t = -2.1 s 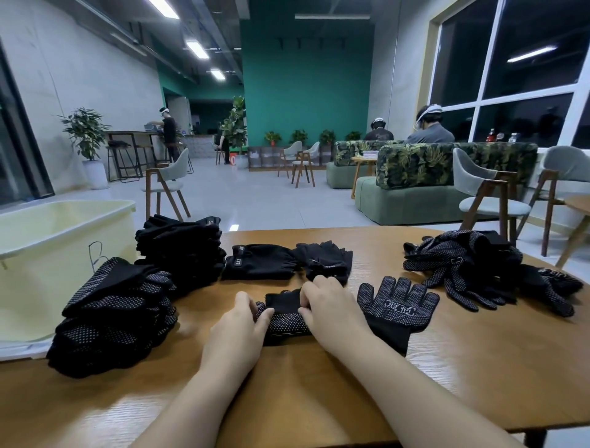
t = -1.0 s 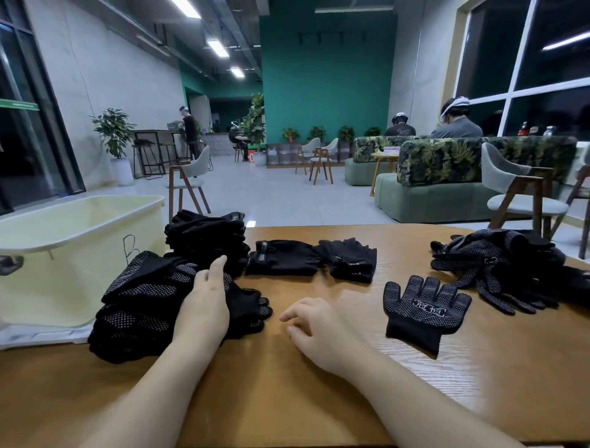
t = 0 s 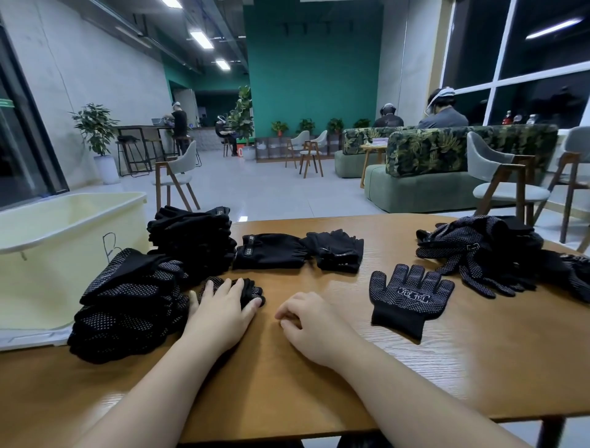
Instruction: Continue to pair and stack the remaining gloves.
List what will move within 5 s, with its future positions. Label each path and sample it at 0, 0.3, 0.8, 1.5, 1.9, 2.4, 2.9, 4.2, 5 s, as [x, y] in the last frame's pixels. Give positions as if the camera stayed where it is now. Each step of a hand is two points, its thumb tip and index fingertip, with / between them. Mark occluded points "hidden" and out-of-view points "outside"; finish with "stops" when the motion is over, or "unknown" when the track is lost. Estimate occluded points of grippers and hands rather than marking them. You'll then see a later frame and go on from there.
black dotted work glove: hidden hidden hidden [477, 244] [470, 240] [390, 295] [375, 300] [317, 319] [321, 330]
left hand: [257, 294]/[239, 273] [294, 313]/[269, 272] [284, 314]/[270, 284] [316, 324]/[317, 281] [336, 314]/[326, 286] [328, 319]/[326, 290] [328, 321]/[329, 289] [301, 343]/[301, 333] [332, 353]/[341, 309]
right hand: [281, 313]/[272, 311] [317, 299]/[307, 290] [442, 269]/[444, 251] [469, 243]/[490, 209] [452, 244]/[466, 211] [378, 312]/[366, 313] [375, 257]/[408, 241] [344, 320]/[329, 318] [391, 292]/[389, 293]

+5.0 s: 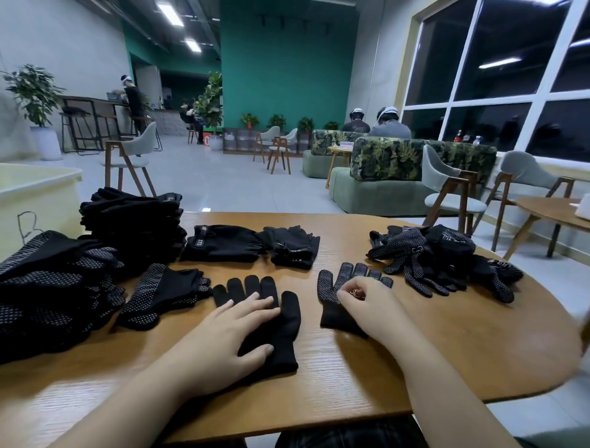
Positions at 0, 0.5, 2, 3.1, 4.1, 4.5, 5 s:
black dotted work glove with logo: hidden [411, 252] [393, 254] [255, 245] [258, 315] [260, 319] [261, 319]
left hand: [272, 349]/[287, 304] [277, 355]/[300, 313] [287, 360]/[300, 321] [252, 273]/[248, 260] [259, 379]/[257, 377] [259, 390]/[261, 382] [238, 296]/[246, 280]
right hand: [338, 289]/[336, 290] [416, 259]/[410, 243] [391, 240]/[401, 236] [275, 264]/[267, 253] [290, 324]/[273, 326] [304, 319]/[281, 330] [277, 275]/[290, 265]

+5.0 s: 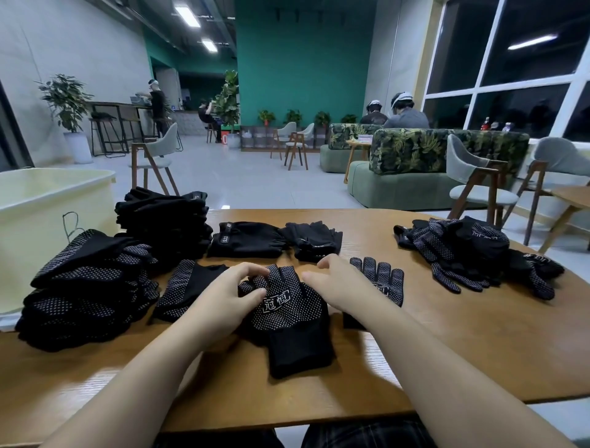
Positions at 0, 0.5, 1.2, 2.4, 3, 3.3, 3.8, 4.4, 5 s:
black dotted work glove: hidden hidden hidden hidden [288, 356] [294, 314] [286, 297] [281, 295] [248, 302]
black dotted work glove with logo: [288, 314] [290, 316] [289, 312] [288, 317] [282, 319] [293, 296] [286, 287] [282, 290] [253, 302]
left hand: [265, 291]/[272, 275] [268, 306]/[274, 275] [255, 278]/[273, 254] [289, 376]/[280, 356] [254, 340]/[278, 301] [273, 308]/[273, 283] [262, 281]/[250, 273] [275, 294]/[270, 295] [232, 281]/[239, 259]
right hand: [302, 270]/[314, 260] [309, 269]/[310, 253] [279, 275]/[276, 244] [324, 368]/[304, 350] [312, 333]/[295, 329] [306, 301]/[307, 305] [300, 278]/[306, 280] [282, 306]/[283, 291] [259, 294]/[269, 285]

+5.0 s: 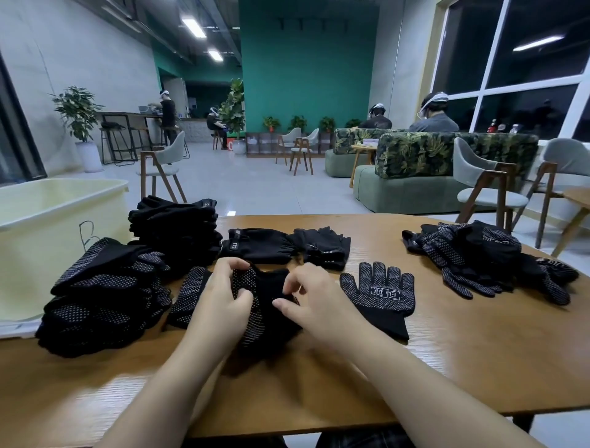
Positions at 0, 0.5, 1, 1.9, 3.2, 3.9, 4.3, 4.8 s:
black dotted work glove: [261, 309] [234, 309] [226, 284] [222, 279] [204, 283] stops
black dotted work glove with logo: [265, 309] [237, 314] [229, 293] [227, 288] [210, 289] stops
black dotted work glove: hidden hidden hidden hidden [442, 243] [411, 241] [335, 264] [303, 290]
left hand: [244, 288]/[251, 266] [216, 285]/[231, 267] [196, 287]/[217, 263] [215, 279]/[211, 254] [324, 301]/[314, 268] [331, 310]/[317, 268] [320, 300]/[316, 285] [297, 289]/[296, 252]
right hand: [271, 301]/[281, 292] [233, 297]/[234, 282] [227, 263]/[230, 251] [217, 263]/[226, 257] [428, 265]/[433, 244] [419, 245]/[410, 224] [354, 267]/[331, 241] [312, 265]/[323, 221]

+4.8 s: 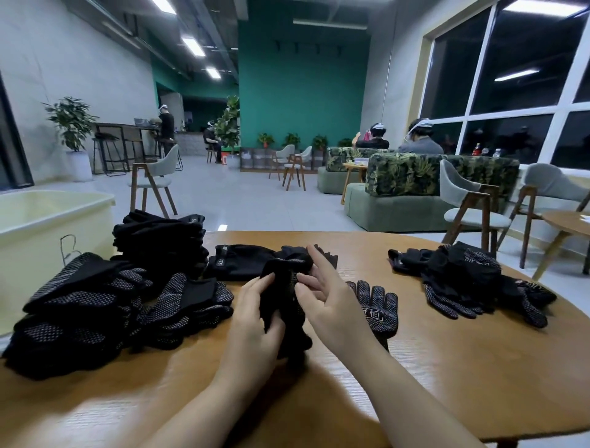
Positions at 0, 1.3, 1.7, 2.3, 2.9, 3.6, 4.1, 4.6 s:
black dotted work glove: [286, 309] [266, 335] [280, 344] [283, 355] [307, 352] stops
black dotted work glove with logo: hidden hidden hidden hidden hidden [462, 270] [454, 260] [405, 304]
left hand: [280, 309]/[279, 271] [242, 331]/[244, 299] [255, 336]/[264, 293] [252, 342]/[271, 334] [315, 376]/[318, 334] [314, 328]/[318, 332] [318, 346]/[322, 312] [317, 348]/[322, 313]
right hand: [296, 285]/[307, 241] [279, 334]/[284, 320] [303, 325]/[310, 324] [293, 329]/[282, 300] [379, 306]/[373, 282] [439, 284]/[444, 256] [428, 267]/[444, 232] [402, 299]/[431, 314]

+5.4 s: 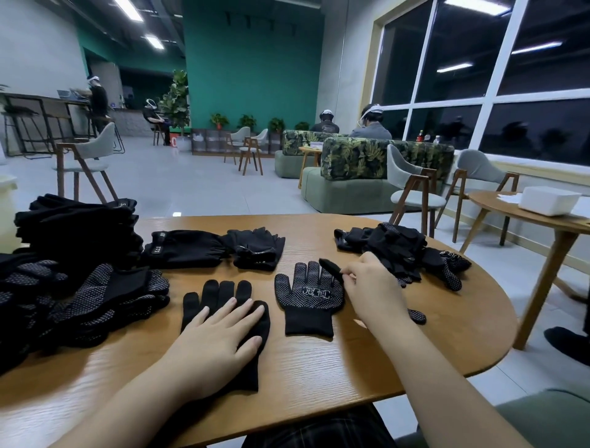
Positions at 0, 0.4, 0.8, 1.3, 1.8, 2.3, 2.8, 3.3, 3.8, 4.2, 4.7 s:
black dotted work glove with logo: [355, 282] [345, 273] [325, 287] [284, 295] [248, 280] [233, 264] [224, 312] [218, 324] [217, 329] [217, 333] [220, 336]
left hand: [260, 338]/[268, 295] [269, 334]/[281, 307] [264, 334]/[278, 302] [259, 314]/[270, 276] [232, 300]/[245, 283] [210, 287]/[228, 270] [209, 344]/[231, 318] [201, 353]/[210, 355] [202, 396]/[214, 375] [199, 396]/[203, 389] [207, 351]/[213, 338]
right hand: [346, 267]/[341, 268] [355, 265]/[345, 261] [342, 265]/[331, 262] [302, 292]/[288, 267] [264, 298]/[260, 268] [255, 269]/[244, 262] [255, 319]/[240, 315] [255, 337]/[235, 333] [236, 368]/[237, 351] [258, 352]/[241, 359] [266, 306]/[245, 299]

